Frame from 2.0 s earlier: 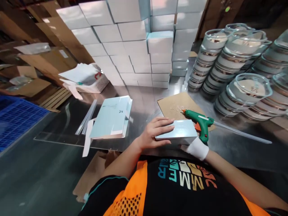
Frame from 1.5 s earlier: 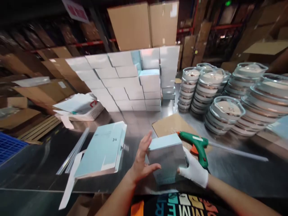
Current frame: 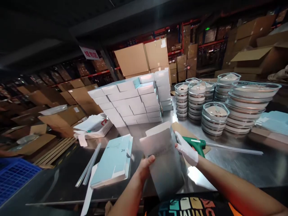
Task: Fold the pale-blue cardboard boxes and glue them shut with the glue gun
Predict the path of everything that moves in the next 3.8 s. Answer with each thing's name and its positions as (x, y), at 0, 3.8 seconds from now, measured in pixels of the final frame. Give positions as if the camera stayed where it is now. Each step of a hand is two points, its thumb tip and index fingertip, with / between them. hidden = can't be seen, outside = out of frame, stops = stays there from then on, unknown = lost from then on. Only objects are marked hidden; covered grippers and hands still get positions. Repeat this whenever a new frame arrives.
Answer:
pale-blue cardboard box: (163, 161) (166, 152)
left hand: (154, 154)/(157, 145) (156, 144)/(154, 137)
right hand: (173, 144)/(164, 132) (190, 134)/(193, 138)

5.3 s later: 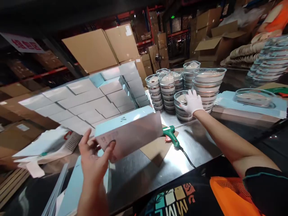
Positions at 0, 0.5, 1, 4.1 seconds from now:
pale-blue cardboard box: (130, 133) (144, 131) (153, 140) (151, 147)
oval glass dish: (184, 98) (176, 92) hidden hidden
left hand: (116, 140)/(92, 127) (139, 149)/(126, 140) (155, 163)/(145, 151) (142, 151)/(139, 143)
right hand: (177, 104)/(180, 100) (183, 86)/(187, 91) (166, 131)/(163, 116) (155, 132)/(153, 129)

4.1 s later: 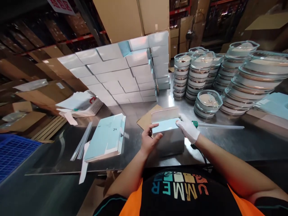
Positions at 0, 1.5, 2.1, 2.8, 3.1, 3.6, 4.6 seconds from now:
pale-blue cardboard box: (168, 132) (158, 73) (133, 47) stops
pale-blue cardboard box: (106, 137) (106, 137) (108, 135) (155, 133) (156, 122) (161, 127) (156, 132)
green glue gun: (194, 126) (194, 126) (194, 126) (194, 126) (194, 126) (194, 126) (187, 126)
left hand: (161, 133)/(157, 125) (115, 124)/(111, 122) (107, 131)/(94, 134) (144, 131)/(145, 119) (157, 135)/(137, 117) (159, 141)/(152, 135) (142, 133)/(139, 123)
right hand: (176, 119)/(173, 115) (162, 68)/(172, 65) (159, 79)/(159, 82) (171, 125)/(159, 109) (172, 132)/(163, 108) (181, 130)/(167, 114) (188, 135)/(191, 133)

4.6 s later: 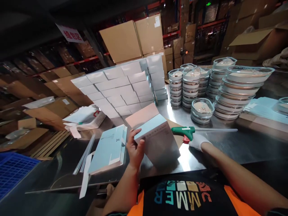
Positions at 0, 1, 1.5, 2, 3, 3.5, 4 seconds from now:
pale-blue cardboard box: (155, 138) (157, 131) (164, 144) (171, 144) (196, 116) (205, 106) (177, 117)
green glue gun: (185, 132) (186, 132) (186, 133) (194, 137) stops
left hand: (142, 139)/(139, 131) (160, 138)/(155, 130) (151, 133)/(150, 128) (160, 137)/(158, 132) unknown

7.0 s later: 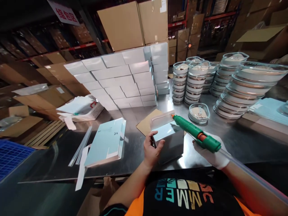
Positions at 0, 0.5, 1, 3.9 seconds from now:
green glue gun: (197, 134) (189, 130) stops
left hand: (163, 140)/(156, 133) (153, 135)/(149, 131) (155, 137)/(152, 131) (152, 129)/(152, 130)
right hand: (193, 140)/(195, 142) (189, 125)/(187, 134) unknown

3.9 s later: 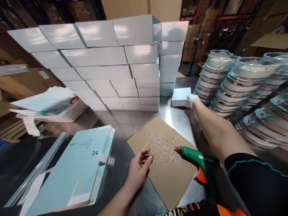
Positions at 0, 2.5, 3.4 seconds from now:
pale-blue cardboard box: (74, 168) (49, 175) (180, 192)
left hand: (151, 156)/(149, 152) (50, 166)/(45, 168) outside/(141, 166)

